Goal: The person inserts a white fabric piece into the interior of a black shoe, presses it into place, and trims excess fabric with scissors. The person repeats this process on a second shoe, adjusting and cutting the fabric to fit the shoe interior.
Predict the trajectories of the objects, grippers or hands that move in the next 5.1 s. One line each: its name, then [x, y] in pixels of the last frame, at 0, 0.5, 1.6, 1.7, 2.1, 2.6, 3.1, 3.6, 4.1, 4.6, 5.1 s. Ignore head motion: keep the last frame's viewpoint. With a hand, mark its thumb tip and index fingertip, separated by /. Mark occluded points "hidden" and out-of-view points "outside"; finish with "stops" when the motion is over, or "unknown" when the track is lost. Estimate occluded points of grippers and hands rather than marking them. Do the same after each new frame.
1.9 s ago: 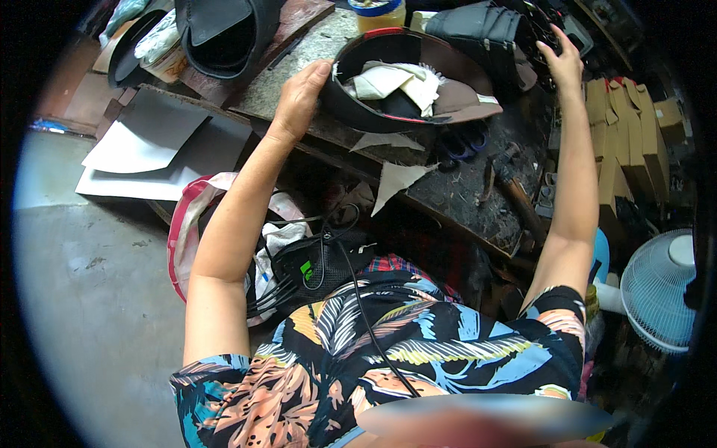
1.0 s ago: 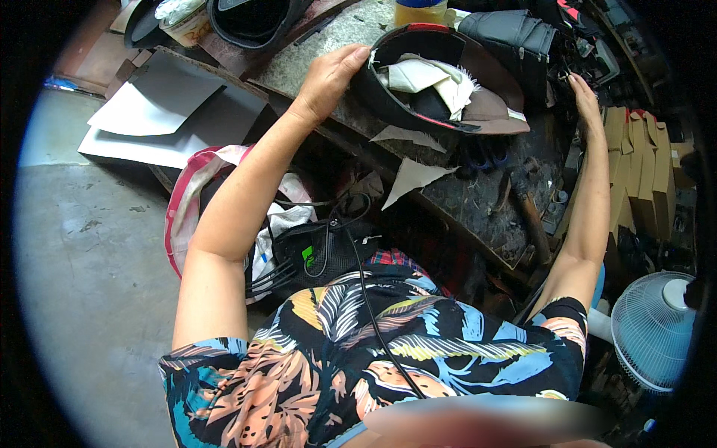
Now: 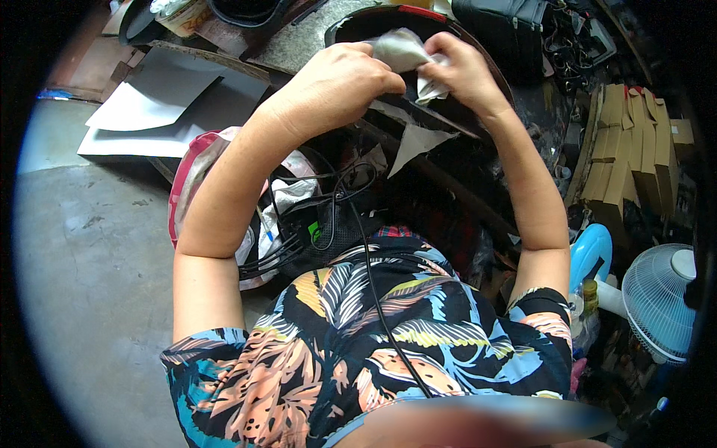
black shoe upper with red trim: [420, 62] [398, 78] [407, 62] [411, 65] [405, 68] [384, 71] [388, 70] [392, 68] [396, 67] [392, 64] [399, 67]
white frayed fabric piece: [410, 58] [418, 55] [465, 96] [466, 101] [447, 96] [434, 94] [436, 92] [432, 70] [431, 67] [422, 106] [428, 101]
left hand: [365, 89]/[389, 85] [383, 70]/[388, 55] [410, 88]/[424, 50] [411, 90]/[426, 51] [407, 98]/[426, 54] [369, 75]/[376, 60] [390, 76]/[391, 62] [397, 49]/[394, 45] [386, 48]/[388, 43] [392, 99]/[390, 87] [402, 41]/[408, 27]
right hand: [415, 67]/[421, 53] [416, 68]/[429, 39] [506, 112]/[518, 87] [504, 128]/[516, 104] [446, 76]/[440, 38] [425, 73]/[408, 63] [427, 72]/[411, 61] [419, 64]/[417, 59] [423, 60]/[418, 59] [431, 68]/[420, 69] [418, 90]/[425, 63]

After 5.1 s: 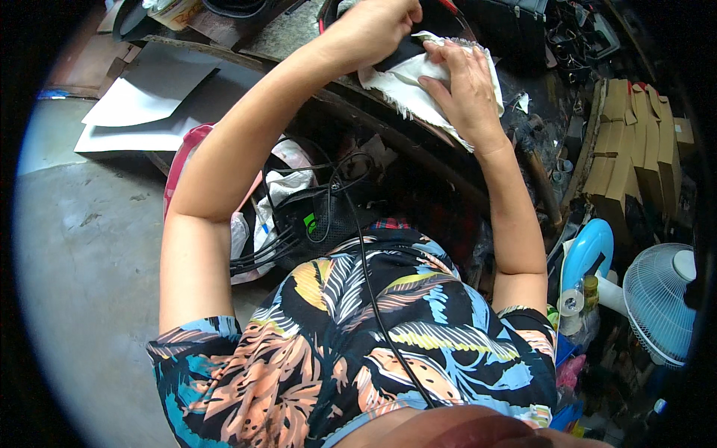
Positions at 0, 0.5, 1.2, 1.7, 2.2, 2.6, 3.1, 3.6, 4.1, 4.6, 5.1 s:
black shoe upper with red trim: [401, 54] [394, 41] [393, 45] [401, 49] [404, 41] [396, 49] [403, 55] [406, 58] [401, 52] [403, 59] [401, 72]
white frayed fabric piece: [431, 90] [436, 71] [429, 101] [438, 113] [450, 109] [437, 114] [428, 122] [434, 122] [438, 117] [440, 125] [408, 126]
left hand: [404, 27]/[410, 13] [407, 42]/outside [416, 96]/[413, 12] [418, 104]/[422, 28] [427, 103]/[435, 38] [406, 114]/[422, 38] [430, 85]/[438, 38] [431, 91]/[440, 47] [440, 73]/[448, 50] [420, 75]/[438, 67] [441, 68]/[429, 49]
right hand: [421, 78]/[428, 50] [437, 123]/[445, 112] [437, 38]/[451, 33] [474, 67]/[479, 73] [488, 150]/[503, 126] [504, 96]/[506, 91] [451, 65]/[463, 63] [473, 49]/[472, 49] [475, 46]/[460, 54] [475, 48]/[461, 54] [465, 48]/[454, 53]

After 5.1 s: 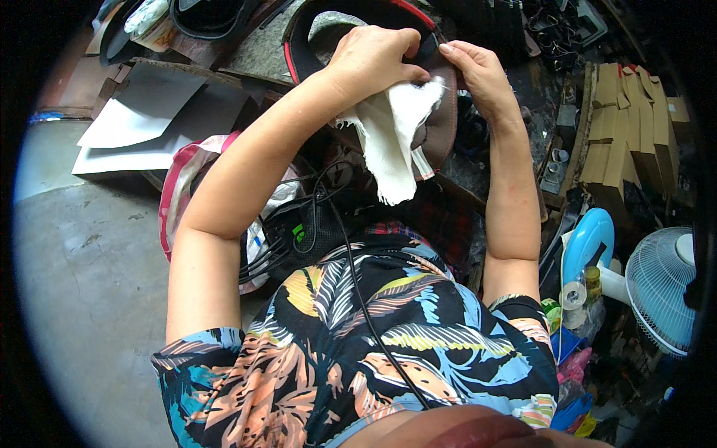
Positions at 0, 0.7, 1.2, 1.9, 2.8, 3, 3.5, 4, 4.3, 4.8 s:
black shoe upper with red trim: [379, 76] [377, 80] [377, 76] [377, 73] [380, 73] [378, 74] [368, 66] [371, 69] [370, 67] [382, 67]
white frayed fabric piece: [390, 129] [383, 130] [385, 126] [384, 126] [382, 123] [386, 120] [381, 114] [411, 116] [416, 120] [416, 128]
left hand: [418, 68]/[405, 50] [403, 55]/[401, 45] [403, 56]/[397, 46] [404, 57]/[395, 46] [402, 37]/[405, 37] [388, 29]/[400, 31] [384, 34]/[390, 24] [402, 79]/[397, 46] [401, 83]/[382, 34] [406, 91]/[425, 77]
right hand: [440, 45]/[430, 52] [423, 56]/[425, 54] [415, 60]/[422, 50] [418, 48]/[425, 36] [365, 84]/[408, 78] [406, 72]/[408, 66] [386, 62]/[396, 61] [436, 30]/[424, 52] [445, 70]/[449, 68] [439, 70]/[445, 62]

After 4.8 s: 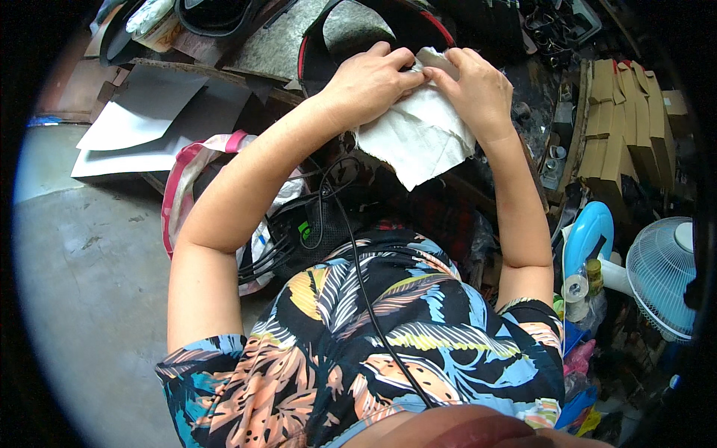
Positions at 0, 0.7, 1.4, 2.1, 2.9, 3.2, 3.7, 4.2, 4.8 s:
white frayed fabric piece: [417, 125] [427, 127] [428, 127] [425, 132] [427, 130] [430, 128] [424, 125] [412, 111] [417, 113]
left hand: [407, 88]/[425, 74] [413, 92]/[431, 80] [403, 97]/[438, 88] [407, 101]/[440, 92] [407, 101]/[444, 95] [409, 101]/[441, 96] [403, 89]/[433, 85] [410, 47]/[407, 43] [408, 42]/[404, 40]
right hand: [439, 68]/[445, 59] [463, 62]/[447, 42] [459, 63]/[438, 49] [459, 67]/[444, 49] [439, 57]/[436, 48] [427, 50]/[428, 40] [417, 49]/[423, 43] [427, 69]/[444, 55] [434, 54]/[447, 49]

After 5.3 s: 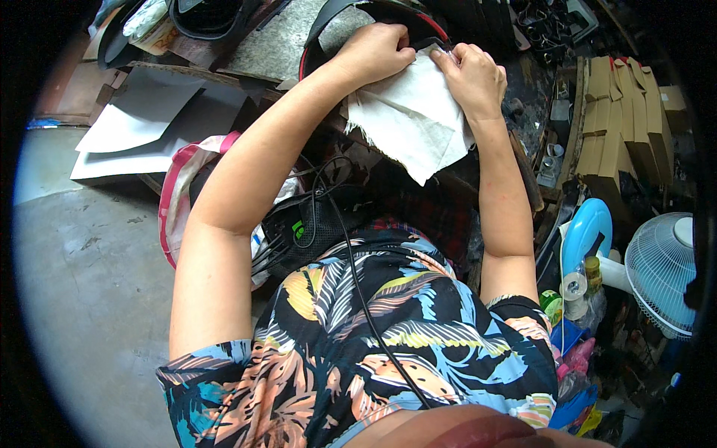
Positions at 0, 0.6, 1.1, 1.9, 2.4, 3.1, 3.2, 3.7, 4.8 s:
left hand: [411, 53]/[401, 43] [424, 62]/[405, 41] [425, 62]/[404, 43] [427, 61]/[412, 32] [426, 57]/[418, 39] [435, 51]/[430, 39] [436, 54]/[432, 41] [422, 48]/[418, 43] [416, 49]/[412, 43]
right hand: [435, 54]/[449, 60] [458, 48]/[465, 46] [443, 49]/[449, 49] [442, 60]/[453, 69] [429, 57]/[450, 51] [438, 55]/[450, 57] [438, 55]/[451, 59] [427, 71]/[431, 61] [428, 75]/[426, 61]

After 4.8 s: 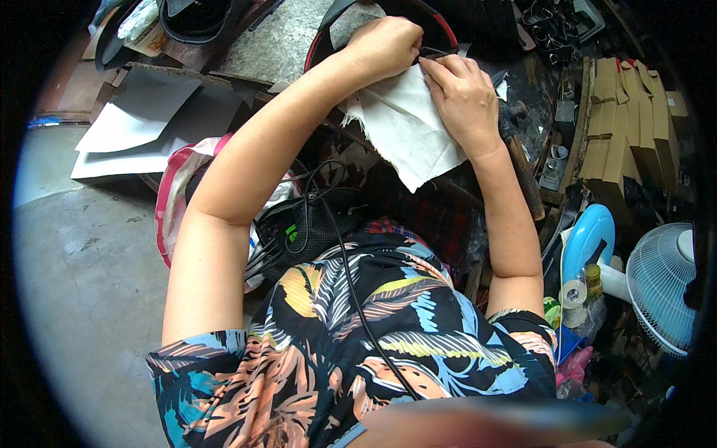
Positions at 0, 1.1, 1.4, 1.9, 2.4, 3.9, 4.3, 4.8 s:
black shoe upper with red trim: [387, 63] [393, 72] [392, 74] [395, 75] [395, 80] [371, 93] [372, 77] [378, 78]
white frayed fabric piece: [406, 125] [410, 133] [409, 135] [413, 136] [411, 139] [433, 107] [433, 49] [440, 44]
blue-handled scissors: hidden hidden hidden hidden hidden hidden [497, 144] [517, 100]
left hand: [416, 49]/[412, 42] [420, 77]/[423, 54] [423, 82]/[425, 63] [424, 82]/[426, 70] [422, 78]/[419, 67] [356, 19]/[365, 11] [353, 11]/[366, 10] [377, 33]/[386, 36]
right hand: [427, 75]/[425, 61] [447, 78]/[447, 72] [435, 79]/[439, 66] [440, 60]/[438, 57] [450, 90]/[450, 83] [485, 130]/[497, 117] [502, 170]/[514, 163] [522, 120]/[539, 103]

